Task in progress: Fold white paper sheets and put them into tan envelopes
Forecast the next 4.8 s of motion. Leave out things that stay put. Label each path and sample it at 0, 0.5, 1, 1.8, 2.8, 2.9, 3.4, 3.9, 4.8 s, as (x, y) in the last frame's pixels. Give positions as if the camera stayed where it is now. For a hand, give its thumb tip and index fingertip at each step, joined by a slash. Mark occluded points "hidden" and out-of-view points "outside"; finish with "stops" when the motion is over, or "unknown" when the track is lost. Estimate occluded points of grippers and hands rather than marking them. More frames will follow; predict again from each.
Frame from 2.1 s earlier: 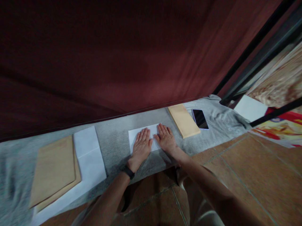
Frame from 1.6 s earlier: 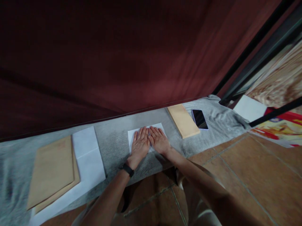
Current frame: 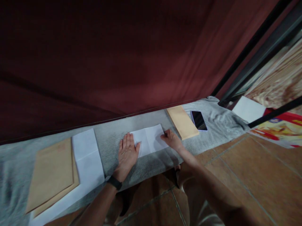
folded white paper sheet: (148, 140) (148, 128) (136, 151) (140, 148) (144, 145) (144, 146) (144, 146) (143, 145) (144, 143)
left hand: (138, 144)/(131, 135) (133, 136)/(127, 129) (118, 133)/(114, 129) (131, 136)/(131, 136) (149, 136)/(151, 128) (149, 134)/(149, 126) (147, 138)/(148, 130) (142, 157)/(143, 145) (147, 164)/(150, 152)
right hand: (162, 136)/(164, 136) (164, 124)/(164, 127) (145, 161)/(140, 161) (149, 160)/(141, 157) (151, 162)/(143, 155) (151, 163)/(144, 156) (150, 165)/(145, 157) (150, 164)/(145, 154) (155, 146)/(152, 138)

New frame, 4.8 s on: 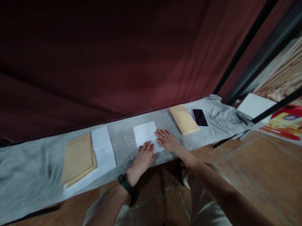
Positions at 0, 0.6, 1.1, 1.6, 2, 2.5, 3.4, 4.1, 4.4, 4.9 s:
left hand: (151, 155)/(154, 146) (146, 149)/(148, 149) (138, 143)/(139, 144) (137, 138)/(138, 142) (137, 137)/(138, 140) (137, 136)/(137, 138) (137, 135)/(137, 137) (137, 135)/(137, 137) (138, 136)/(138, 138) (140, 136)/(140, 139)
right hand: (158, 140)/(155, 133) (159, 144)/(155, 144) (159, 136)/(160, 140) (157, 132)/(158, 134) (157, 132)/(158, 132) (157, 130)/(159, 131) (157, 129)/(159, 128) (157, 129)/(159, 129) (154, 130)/(153, 127) (151, 131)/(149, 125)

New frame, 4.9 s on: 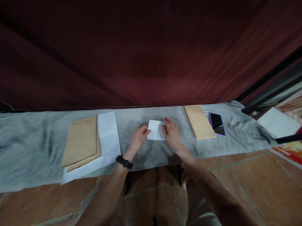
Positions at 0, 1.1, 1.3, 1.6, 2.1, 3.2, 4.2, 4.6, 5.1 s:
folded white paper sheet: (157, 130) (164, 124) (159, 128) (158, 135) stops
left hand: (149, 131)/(149, 134) (145, 121)/(144, 121) (143, 120)/(144, 120) (159, 133)/(159, 125) (168, 146)/(165, 133) (159, 136)/(155, 126) (149, 136)/(147, 126) stops
right hand: (163, 128)/(162, 121) (183, 118)/(183, 120) (175, 124)/(177, 125) (174, 133)/(174, 133) (175, 138)/(175, 137) (172, 134)/(172, 135) (154, 135)/(154, 127) (169, 131)/(175, 123) (176, 133)/(177, 131)

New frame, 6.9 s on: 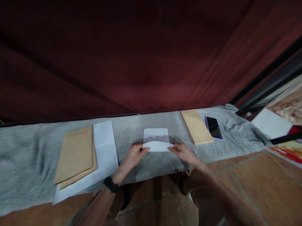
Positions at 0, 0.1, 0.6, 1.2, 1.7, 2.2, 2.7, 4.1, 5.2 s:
left hand: (148, 148)/(149, 149) (148, 144)/(147, 145) (146, 139)/(145, 139) (157, 143)/(160, 137) (163, 147)/(162, 136) (164, 147)/(163, 137) (155, 144)/(156, 134) (155, 142)/(156, 133) (153, 140)/(150, 131)
right hand: (169, 148)/(169, 153) (169, 143)/(168, 148) (167, 137)/(168, 141) (166, 135)/(168, 138) (166, 134)/(170, 136) (167, 133)/(169, 132) (156, 140)/(155, 132) stops

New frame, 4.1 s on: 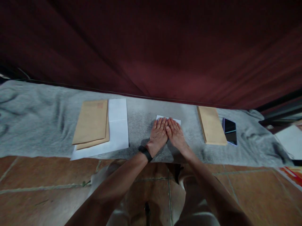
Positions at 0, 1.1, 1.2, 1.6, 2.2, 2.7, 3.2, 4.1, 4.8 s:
folded white paper sheet: (168, 126) (168, 126) (168, 126) (167, 125) (168, 125) (168, 125) (171, 104) (169, 130) (168, 130)
left hand: (166, 130)/(168, 122) (164, 127)/(163, 118) (162, 127)/(163, 118) (163, 125)/(160, 115) (158, 124)/(157, 115) (159, 123)/(157, 114) (161, 113)/(156, 97) (167, 134)/(168, 126) (168, 135)/(168, 124)
right hand: (167, 128)/(167, 121) (167, 128)/(168, 120) (164, 129)/(165, 120) (170, 128)/(175, 120) (175, 127)/(176, 119) (175, 125)/(176, 119) (181, 114)/(180, 116) (176, 126)/(170, 121) (169, 131)/(170, 123)

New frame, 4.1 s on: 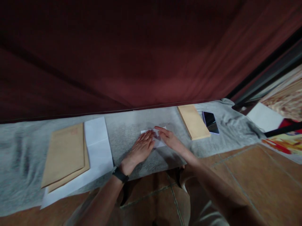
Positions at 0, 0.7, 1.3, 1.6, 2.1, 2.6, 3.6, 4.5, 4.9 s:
left hand: (153, 143)/(154, 134) (154, 143)/(153, 132) (155, 145)/(152, 134) (155, 145)/(152, 135) (155, 145)/(153, 134) (154, 145)/(151, 133) (149, 140)/(143, 131) (159, 145)/(156, 134) (155, 144)/(153, 133)
right hand: (159, 132)/(153, 129) (155, 139)/(154, 130) (163, 138)/(165, 128) (165, 138)/(166, 128) (155, 141)/(154, 132) (157, 140)/(159, 129) (166, 138)/(167, 129) (165, 134)/(162, 126) (159, 135)/(157, 128)

